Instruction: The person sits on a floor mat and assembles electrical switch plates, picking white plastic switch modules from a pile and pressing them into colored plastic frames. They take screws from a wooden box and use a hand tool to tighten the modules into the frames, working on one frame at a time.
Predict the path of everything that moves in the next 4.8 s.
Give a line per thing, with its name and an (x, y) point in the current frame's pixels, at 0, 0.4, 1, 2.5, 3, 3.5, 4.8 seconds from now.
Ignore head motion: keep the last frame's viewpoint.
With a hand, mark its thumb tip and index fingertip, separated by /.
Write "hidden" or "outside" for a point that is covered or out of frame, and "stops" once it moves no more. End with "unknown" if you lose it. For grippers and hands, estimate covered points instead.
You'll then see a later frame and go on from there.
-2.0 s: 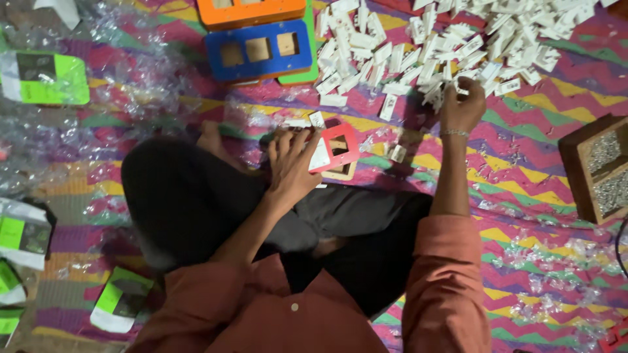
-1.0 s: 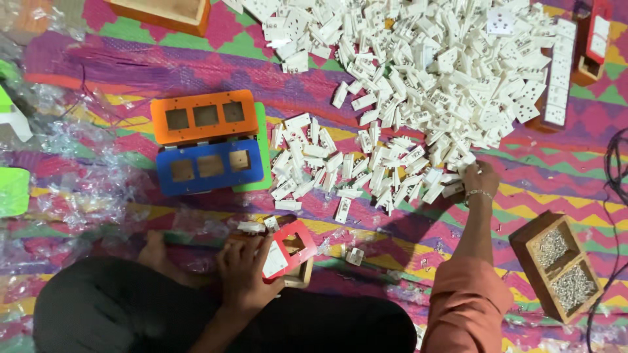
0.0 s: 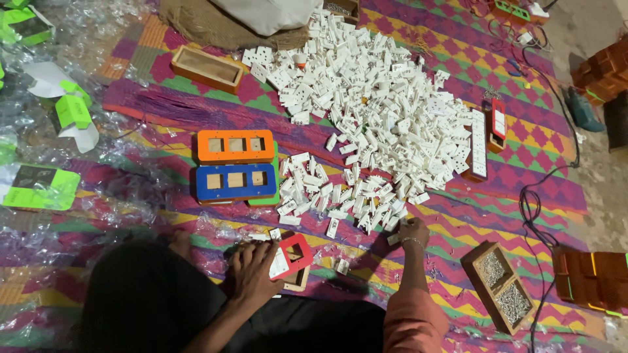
red plastic switch frame: (283, 260) (283, 259) (278, 261) (280, 262) (281, 267) (283, 268) (267, 272)
white socket module: (394, 238) (440, 224) (318, 263) (380, 295) (317, 253) (304, 260) (287, 270)
left hand: (278, 281)/(274, 242) (280, 280)/(276, 241) (277, 281)/(272, 240) (277, 286)/(275, 246) (280, 286)/(280, 246) (280, 286)/(289, 249) (281, 286)/(279, 256)
right hand: (400, 213)/(409, 217) (455, 233)/(447, 224) (322, 256)/(317, 249) (378, 283)/(374, 279) (326, 260)/(325, 262) (305, 262)/(317, 270) (409, 292)/(421, 289)

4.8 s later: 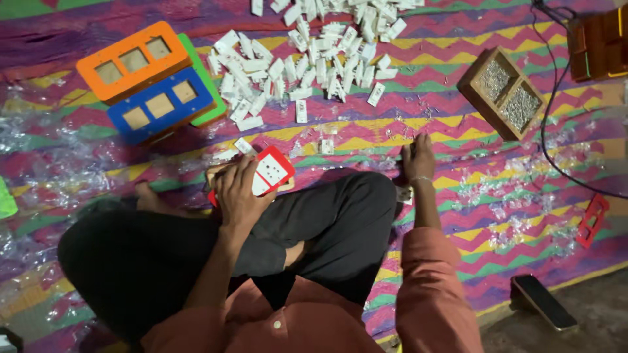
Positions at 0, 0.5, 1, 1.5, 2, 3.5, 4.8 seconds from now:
white socket module: (272, 170) (270, 172) (274, 168) (275, 168) (275, 168) (275, 167) (259, 159)
left hand: (274, 185)/(256, 160) (271, 192)/(257, 166) (277, 188)/(260, 161) (275, 184)/(260, 162) (275, 190)/(260, 163) (279, 189)/(270, 164) (268, 178)/(244, 151)
right hand: (407, 138)/(418, 130) (411, 131)/(412, 128) (407, 108)/(413, 108) (292, 134)/(289, 131) (287, 154)/(288, 153) (271, 157)/(271, 153) (381, 113)/(379, 110)

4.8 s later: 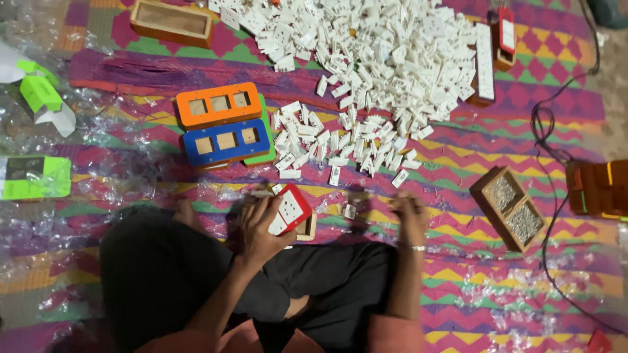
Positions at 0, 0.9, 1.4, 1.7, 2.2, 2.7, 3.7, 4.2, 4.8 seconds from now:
red plastic switch frame: (280, 216) (262, 221) (269, 223) (276, 226) (283, 228) (282, 226) (283, 227) (279, 225) (279, 223)
white socket module: (290, 208) (263, 197) (272, 198) (279, 201) (288, 204) (288, 203) (289, 203) (282, 200) (280, 199)
left hand: (293, 226)/(280, 197) (263, 213)/(270, 202) (270, 208)/(282, 201) (270, 211)/(290, 208) (281, 213)/(299, 216) (279, 213)/(293, 220) (283, 212)/(296, 219) (274, 208)/(292, 208) (273, 205)/(294, 209)
right hand: (402, 197)/(401, 194) (426, 207)/(429, 208) (415, 179)/(414, 185) (327, 204)/(325, 200) (306, 207)/(302, 208) (301, 204)/(299, 203) (301, 209)/(301, 205) (296, 217)/(300, 195) (298, 216)/(297, 219)

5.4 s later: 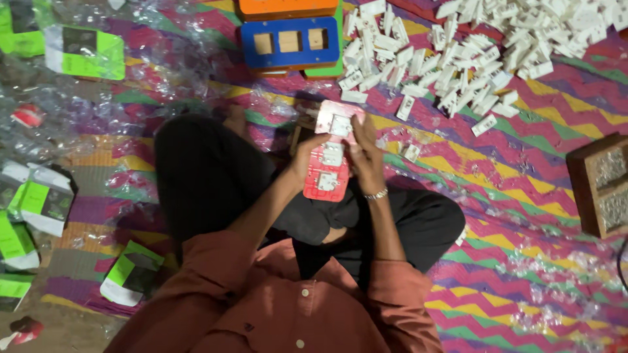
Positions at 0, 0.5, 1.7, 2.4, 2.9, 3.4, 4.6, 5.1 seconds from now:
red plastic switch frame: (333, 152) (320, 147) (328, 152) (332, 152) (328, 149) (325, 148) (328, 151) (341, 156)
white socket module: (341, 126) (329, 123) (354, 147) (357, 146) (354, 142) (351, 140) (343, 128) (360, 138)
left hand: (329, 132)/(349, 143) (325, 139)/(331, 132) (347, 168)/(349, 150) (350, 171)/(352, 149) (345, 169)/(352, 151) (343, 165)/(347, 153) (333, 142)/(339, 128) (344, 150)/(352, 141)
right hand: (355, 143)/(356, 117) (383, 144)/(373, 132) (495, 152)/(500, 153) (367, 162)/(368, 159) (354, 166)/(357, 158) (349, 169)/(353, 160) (507, 170)/(509, 172) (419, 145)/(421, 141)

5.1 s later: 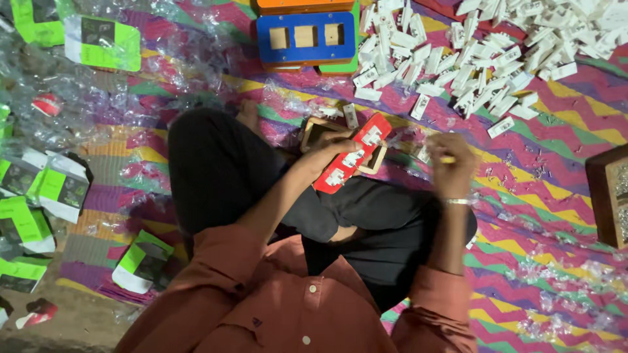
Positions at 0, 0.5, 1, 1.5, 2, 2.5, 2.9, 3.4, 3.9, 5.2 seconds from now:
right hand: (433, 146)/(434, 142) (379, 143)/(378, 137) (376, 138)/(377, 132) stops

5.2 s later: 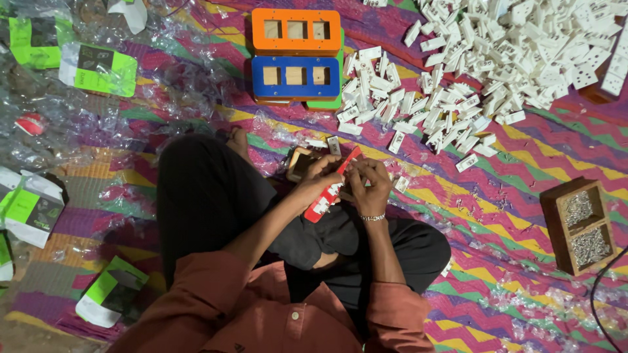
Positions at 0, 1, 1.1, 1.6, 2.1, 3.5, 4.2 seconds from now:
red plastic switch frame: (332, 186) (333, 188) (333, 188) (332, 190) (336, 189) (334, 190) (347, 201)
white socket module: hidden hidden hidden hidden (354, 172) hidden (370, 181)
left hand: (341, 177)/(345, 163) (341, 180)/(344, 163) (341, 180)/(346, 162) (342, 181)/(349, 164) (343, 183)/(347, 164) (344, 183)/(349, 163) (357, 209)/(363, 189)
right hand: (352, 169)/(356, 162) (352, 168)/(357, 165) (352, 167)/(358, 165) (358, 161)/(362, 160) (367, 164)/(365, 163) (355, 163)/(360, 163) (402, 165)/(394, 168)

